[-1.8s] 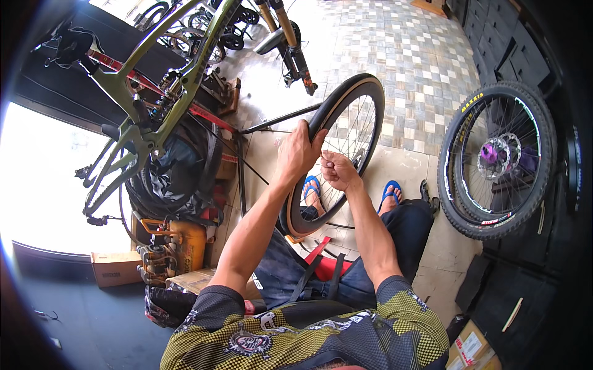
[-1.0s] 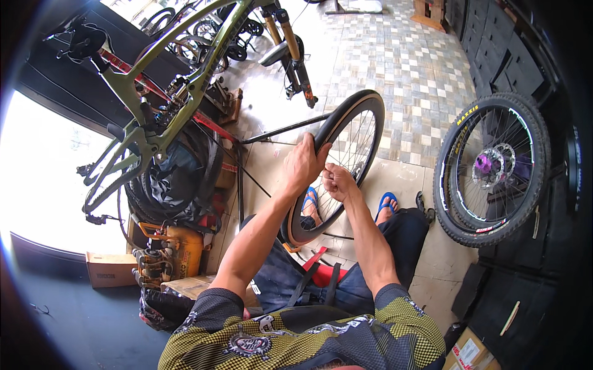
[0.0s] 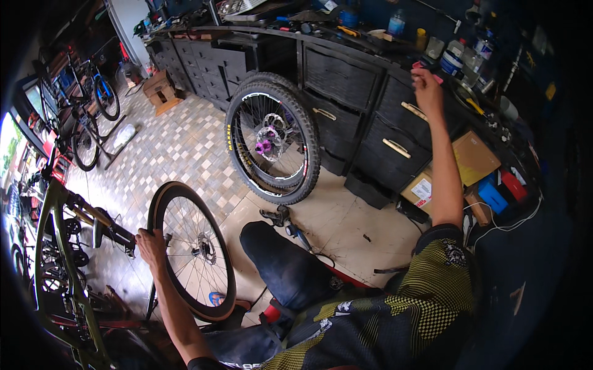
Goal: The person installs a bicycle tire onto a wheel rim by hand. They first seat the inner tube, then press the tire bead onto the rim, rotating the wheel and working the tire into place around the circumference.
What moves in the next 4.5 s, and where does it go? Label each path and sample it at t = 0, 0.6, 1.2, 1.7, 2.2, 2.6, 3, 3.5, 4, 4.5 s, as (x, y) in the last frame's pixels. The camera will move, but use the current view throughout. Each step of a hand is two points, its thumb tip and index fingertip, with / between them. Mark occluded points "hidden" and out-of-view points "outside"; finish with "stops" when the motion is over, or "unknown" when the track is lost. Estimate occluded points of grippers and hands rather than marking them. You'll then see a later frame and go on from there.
left hand: (153, 230)/(146, 234) (155, 227)/(148, 231) (154, 237)/(146, 240) (177, 235)/(158, 237) (192, 244)/(180, 247) (212, 319)/(189, 324) (198, 340)/(196, 342) (199, 339)/(200, 336) (226, 315)/(215, 314) (211, 311)/(230, 319)
right hand: (416, 78)/(412, 71) (447, 78)/(449, 76) (300, 248)/(302, 252) (246, 276)/(231, 243) (220, 284)/(206, 249) (193, 260)/(188, 240) (187, 259)/(184, 239) (188, 265)/(186, 243) (178, 256)/(179, 234) (174, 242)/(176, 226)

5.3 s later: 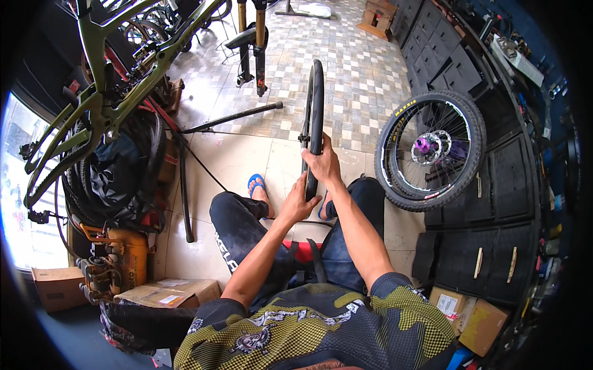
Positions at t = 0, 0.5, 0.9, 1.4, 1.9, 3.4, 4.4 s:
black road bicycle wheel with tan-wall tire: (313, 134) (314, 135) (334, 140) (319, 158) (301, 181) (305, 165) (306, 181)
left hand: (321, 198)/(303, 170) (327, 204)/(318, 178) (291, 178)/(277, 174) (246, 178)/(258, 184) (236, 197)/(240, 208) (237, 173)/(237, 186) (242, 182)/(239, 198)
right hand: (305, 151)/(319, 133) (309, 177)/(333, 159) (374, 139)/(372, 145) (396, 123)/(379, 135) (365, 178)/(367, 185) (372, 162)/(378, 163) (370, 170)/(376, 172)

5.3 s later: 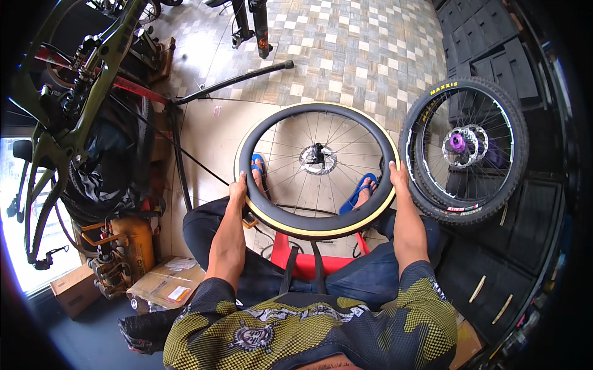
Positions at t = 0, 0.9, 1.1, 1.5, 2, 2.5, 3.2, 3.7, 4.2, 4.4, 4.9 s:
black road bicycle wheel with tan-wall tire: (317, 167) (317, 164) (317, 152) (319, 165) (352, 154) (349, 151) (318, 157) (334, 132) (330, 169) (332, 170) (312, 174)
left hand: (244, 169)/(244, 184) (243, 166)/(241, 182) (236, 161)/(234, 175) (246, 166)/(245, 183) (270, 171)/(270, 168) (291, 141)/(292, 137) (322, 130)/(314, 108) (320, 201)/(308, 178) (351, 146)/(320, 111) (353, 156)/(333, 120) (322, 192)/(304, 150)
right hand: (391, 161)/(401, 161) (391, 157)/(403, 157) (397, 146)/(408, 144) (393, 156)/(405, 156) (428, 145)/(429, 137) (348, 185)/(373, 164) (309, 205)/(334, 175) (312, 157)/(332, 121) (304, 226)/(328, 182) (303, 234)/(329, 190) (320, 183)/(319, 137)

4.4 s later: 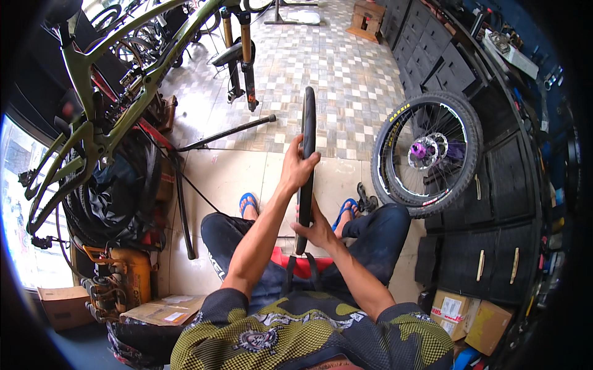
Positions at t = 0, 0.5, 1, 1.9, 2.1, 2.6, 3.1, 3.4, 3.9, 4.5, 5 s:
black road bicycle wheel with tan-wall tire: (306, 170) (292, 174) (295, 167) (302, 160) (313, 156) (310, 154) (297, 157) (302, 150) (300, 155) stops
left hand: (318, 155)/(302, 136) (300, 186)/(284, 158) (294, 190)/(282, 162) (297, 143)/(288, 133) (304, 134)/(284, 125) (334, 150)/(330, 130) (239, 163)/(232, 153) (275, 172)/(267, 155) (310, 178)/(291, 160) (312, 152)/(288, 131) (296, 172)/(291, 171)
right hand: (291, 226)/(307, 191) (293, 155)/(290, 133) (301, 91)/(306, 78) (415, 222)/(415, 224) (401, 216)/(392, 210) (331, 172)/(340, 150) (351, 150)/(350, 132) (331, 117)/(349, 98) (294, 154)/(309, 134) (299, 205)/(311, 171) (299, 190)/(312, 158)

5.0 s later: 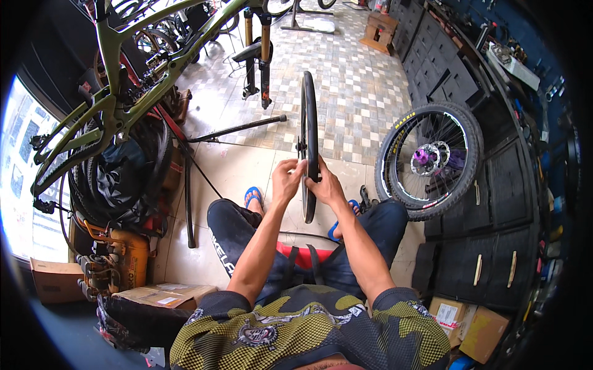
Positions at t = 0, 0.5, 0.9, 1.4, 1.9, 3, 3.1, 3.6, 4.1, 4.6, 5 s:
black road bicycle wheel with tan-wall tire: (309, 147) (307, 142) (305, 141) (307, 140) (301, 142) (319, 153) (325, 162) (327, 164) (329, 164) (334, 138) (336, 122)
left hand: (301, 162)/(297, 162) (233, 219)/(205, 206) (263, 247)/(238, 220) (239, 224)/(215, 190) (314, 190)/(299, 166) (326, 205)/(315, 181) (317, 190)/(312, 181) (301, 166)/(301, 169) (302, 165)/(303, 170) (299, 145)/(298, 147) (294, 129)/(294, 131)
right hand: (303, 180)/(317, 150) (305, 161)/(315, 137) (301, 154)/(310, 133) (306, 148)/(312, 129) (304, 157)/(312, 139) (320, 156)/(320, 157) (320, 158)/(322, 157) (320, 162)/(323, 160) (321, 163)/(323, 161) (323, 148)/(325, 141) (319, 139)/(330, 128)

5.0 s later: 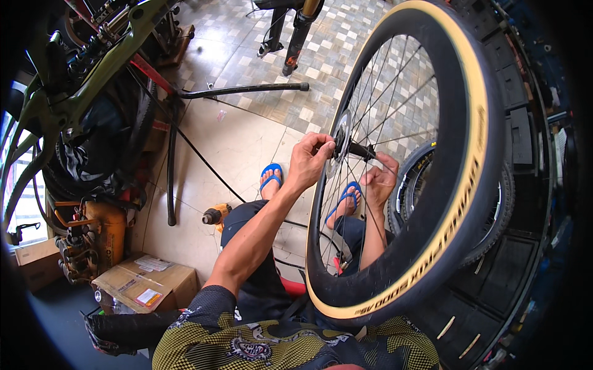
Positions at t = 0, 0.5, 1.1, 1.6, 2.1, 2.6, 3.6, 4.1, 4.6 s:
black road bicycle wheel with tan-wall tire: (394, 157) (357, 177) (352, 169) (348, 169) (339, 168) (334, 168) stops
left hand: (332, 144)/(332, 144) (327, 164)/(325, 169) (320, 160)/(320, 165) (318, 160)/(318, 165) (314, 159)/(315, 164) stops
right hand: (364, 175)/(380, 154) (358, 165)/(359, 172) (353, 171)/(360, 166) (351, 169)/(355, 165) (344, 167)/(348, 166) (341, 170)/(348, 166) stops

